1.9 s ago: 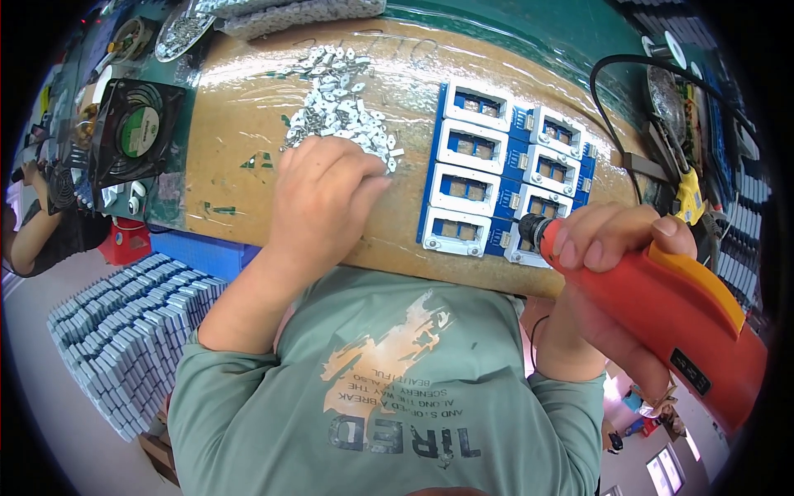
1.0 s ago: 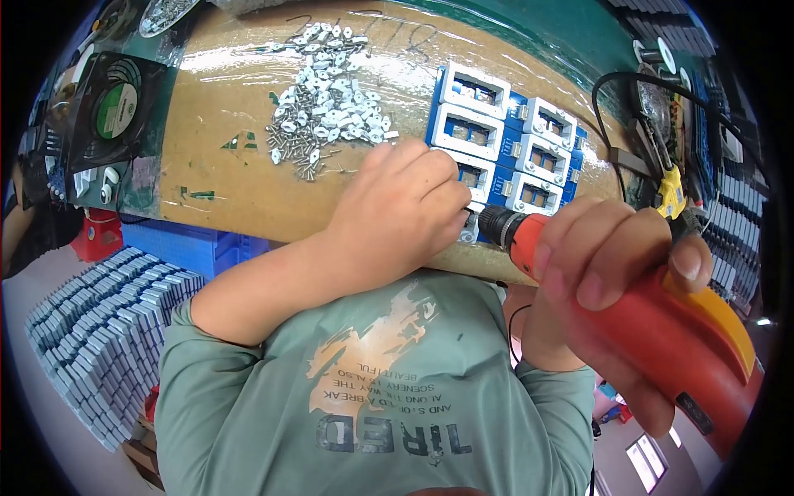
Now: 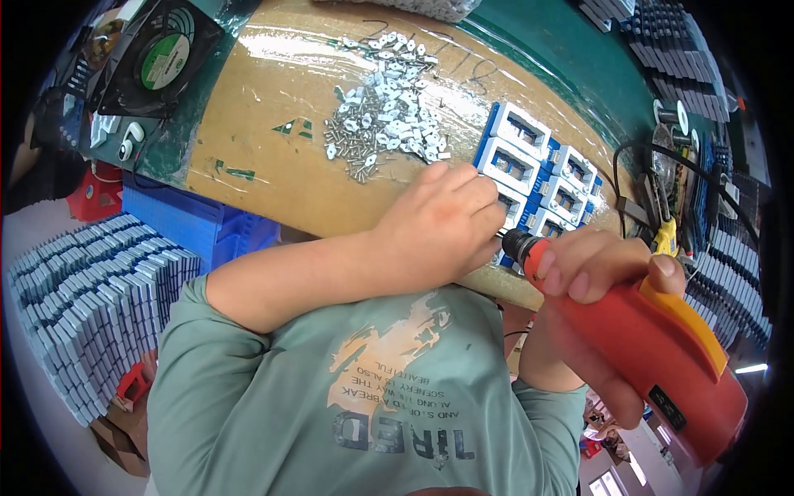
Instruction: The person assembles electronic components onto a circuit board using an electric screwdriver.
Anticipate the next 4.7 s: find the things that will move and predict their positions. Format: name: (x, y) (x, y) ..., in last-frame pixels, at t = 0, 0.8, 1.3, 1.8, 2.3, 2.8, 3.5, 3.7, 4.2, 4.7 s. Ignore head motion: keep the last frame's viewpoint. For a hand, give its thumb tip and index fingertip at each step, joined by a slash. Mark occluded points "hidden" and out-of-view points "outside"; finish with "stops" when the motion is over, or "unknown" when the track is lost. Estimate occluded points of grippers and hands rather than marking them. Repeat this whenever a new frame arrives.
red electric screwdriver: (633, 335) (644, 320) (649, 319) (649, 315) (645, 315) (648, 318) (651, 327) (655, 316) (659, 307) (652, 320)
left hand: (481, 237)/(491, 228) (402, 191)/(420, 177) (432, 189)/(444, 178) (446, 144)/(445, 139) (409, 190)/(425, 179) (410, 199)/(429, 191) (493, 227)/(507, 220) (490, 225)/(503, 219) (496, 227)/(508, 221) (498, 231)/(507, 224)
right hand: (592, 458)/(672, 262) (625, 410)/(674, 248) (631, 406)/(669, 242) (628, 402)/(672, 242) (621, 409)/(675, 251) (623, 415)/(670, 247) (633, 447)/(700, 296) (640, 453)/(718, 267) (646, 436)/(697, 235) (619, 442)/(668, 250)

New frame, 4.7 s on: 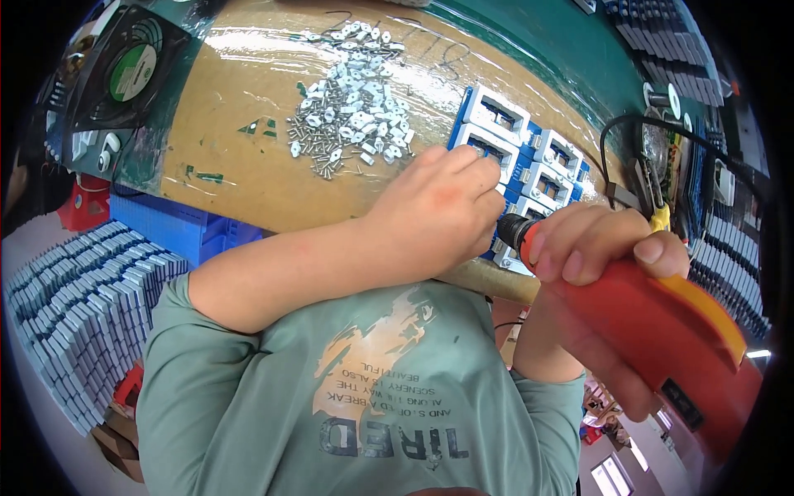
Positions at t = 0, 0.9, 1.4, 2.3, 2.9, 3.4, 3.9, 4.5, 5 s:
red electric screwdriver: (639, 320) (645, 281) (638, 283) (637, 286) (636, 285) (640, 289) (645, 295) (640, 301) (621, 315)
left hand: (474, 222)/(482, 213) (361, 171)/(363, 158) (360, 186)/(368, 167) (342, 189)/(345, 175) (348, 181)/(352, 169) (369, 177)/(376, 165) (380, 189)/(392, 178) (439, 205)/(447, 196) (440, 206)/(448, 194)
right hand: (605, 448)/(656, 242) (648, 385)/(683, 207) (640, 390)/(674, 213) (635, 389)/(675, 218) (635, 391)/(674, 219) (631, 396)/(676, 217) (639, 406)/(685, 230) (636, 474)/(707, 187) (608, 480)/(647, 199)

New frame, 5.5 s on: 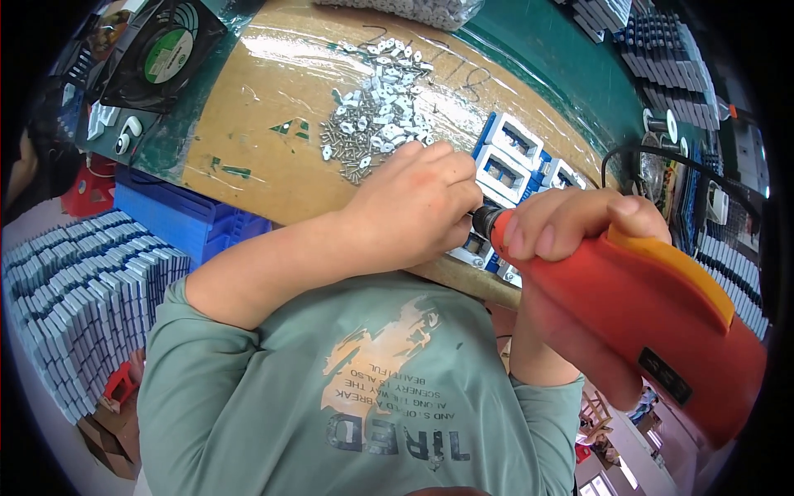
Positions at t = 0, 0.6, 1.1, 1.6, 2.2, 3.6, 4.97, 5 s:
red electric screwdriver: (620, 301) (636, 290) (640, 285) (639, 283) (639, 287) (634, 287) (650, 270) (651, 273)
left hand: (461, 222)/(467, 207) (404, 174)/(408, 162) (385, 163)/(390, 152) (387, 166)/(393, 151) (369, 188)/(375, 170) (368, 186)/(376, 176) (484, 207)/(495, 200) (485, 208)/(496, 200)
right hand: (608, 445)/(632, 180) (633, 392)/(661, 215) (629, 389)/(658, 220) (632, 382)/(652, 214) (626, 393)/(655, 223) (641, 388)/(657, 209) (671, 421)/(686, 178) (683, 408)/(682, 169)

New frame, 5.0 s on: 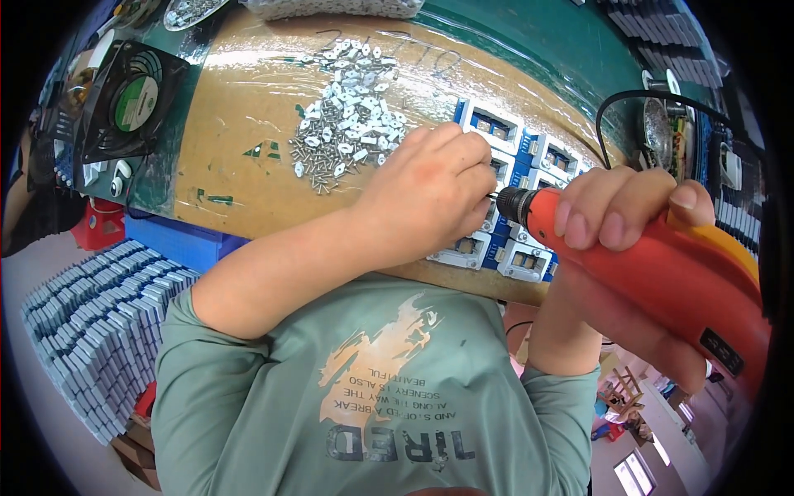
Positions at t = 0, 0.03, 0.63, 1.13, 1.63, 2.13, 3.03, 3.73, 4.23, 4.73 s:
red electric screwdriver: (651, 270) (652, 272) (646, 253) (655, 255) (665, 264) (650, 279) (646, 269) (651, 270) (665, 284) (667, 251)
left hand: (473, 199)/(483, 190) (475, 199)/(484, 190) (480, 202)/(487, 187) (480, 200)/(483, 183) (410, 171)/(411, 148) (367, 185)/(369, 171) (364, 182)/(361, 175) (365, 182)/(366, 173) (467, 202)/(483, 190) (488, 195)/(493, 183)
right hand: (671, 444)/(690, 151) (686, 430)/(685, 139) (663, 418)/(651, 141) (652, 391)/(641, 137) (677, 414)/(717, 202) (651, 401)/(683, 216) (650, 386)/(669, 197) (644, 391)/(653, 182) (657, 432)/(715, 242) (703, 392)/(695, 140)

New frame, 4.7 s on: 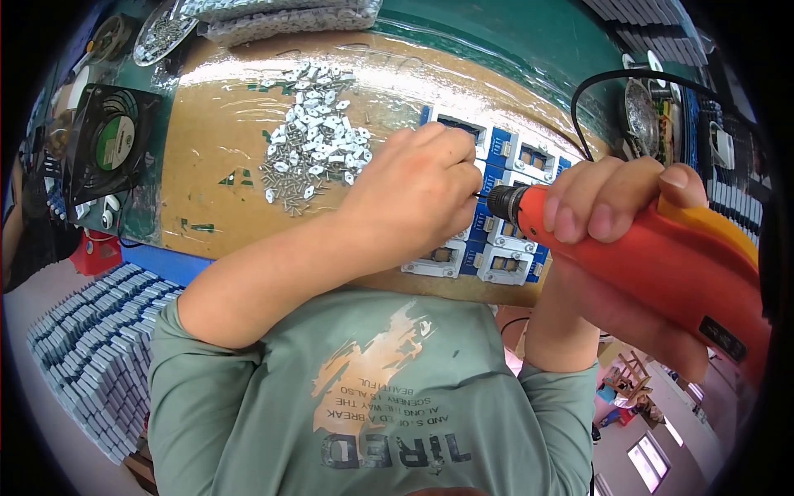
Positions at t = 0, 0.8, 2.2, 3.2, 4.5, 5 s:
red electric screwdriver: (645, 258) (640, 245) (635, 258) (629, 255) (630, 258) (626, 261)
left hand: (462, 201)/(465, 189) (467, 202)/(466, 189) (361, 188)/(367, 179) (321, 183)/(317, 174) (348, 221)/(361, 205) (361, 221)/(365, 209)
right hand: (690, 405)/(674, 129) (659, 406)/(620, 136) (655, 371)/(636, 167) (660, 361)/(639, 165) (646, 379)/(648, 178) (635, 388)/(643, 189)

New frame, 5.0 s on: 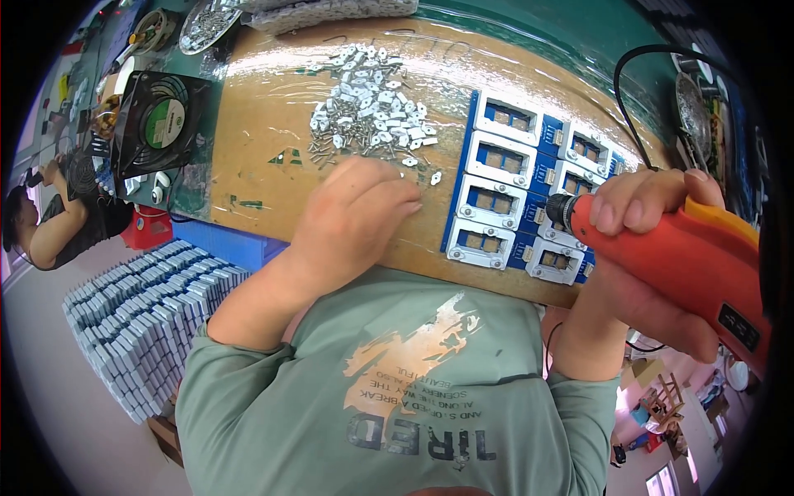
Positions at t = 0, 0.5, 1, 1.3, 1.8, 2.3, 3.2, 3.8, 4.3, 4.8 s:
red electric screwdriver: (676, 260) (686, 255) (675, 251) (673, 221) (666, 204) (675, 202) (685, 238) stops
left hand: (410, 205)/(414, 192) (419, 201)/(429, 187) (475, 178)/(478, 161) (484, 182)/(488, 163) (484, 184)/(480, 166) (480, 178)/(478, 165) (396, 185)/(400, 173) (427, 177)/(430, 169) (424, 191)/(433, 179) (423, 185)/(428, 171)
right hand: (670, 408)/(693, 176) (671, 414)/(691, 140) unknown

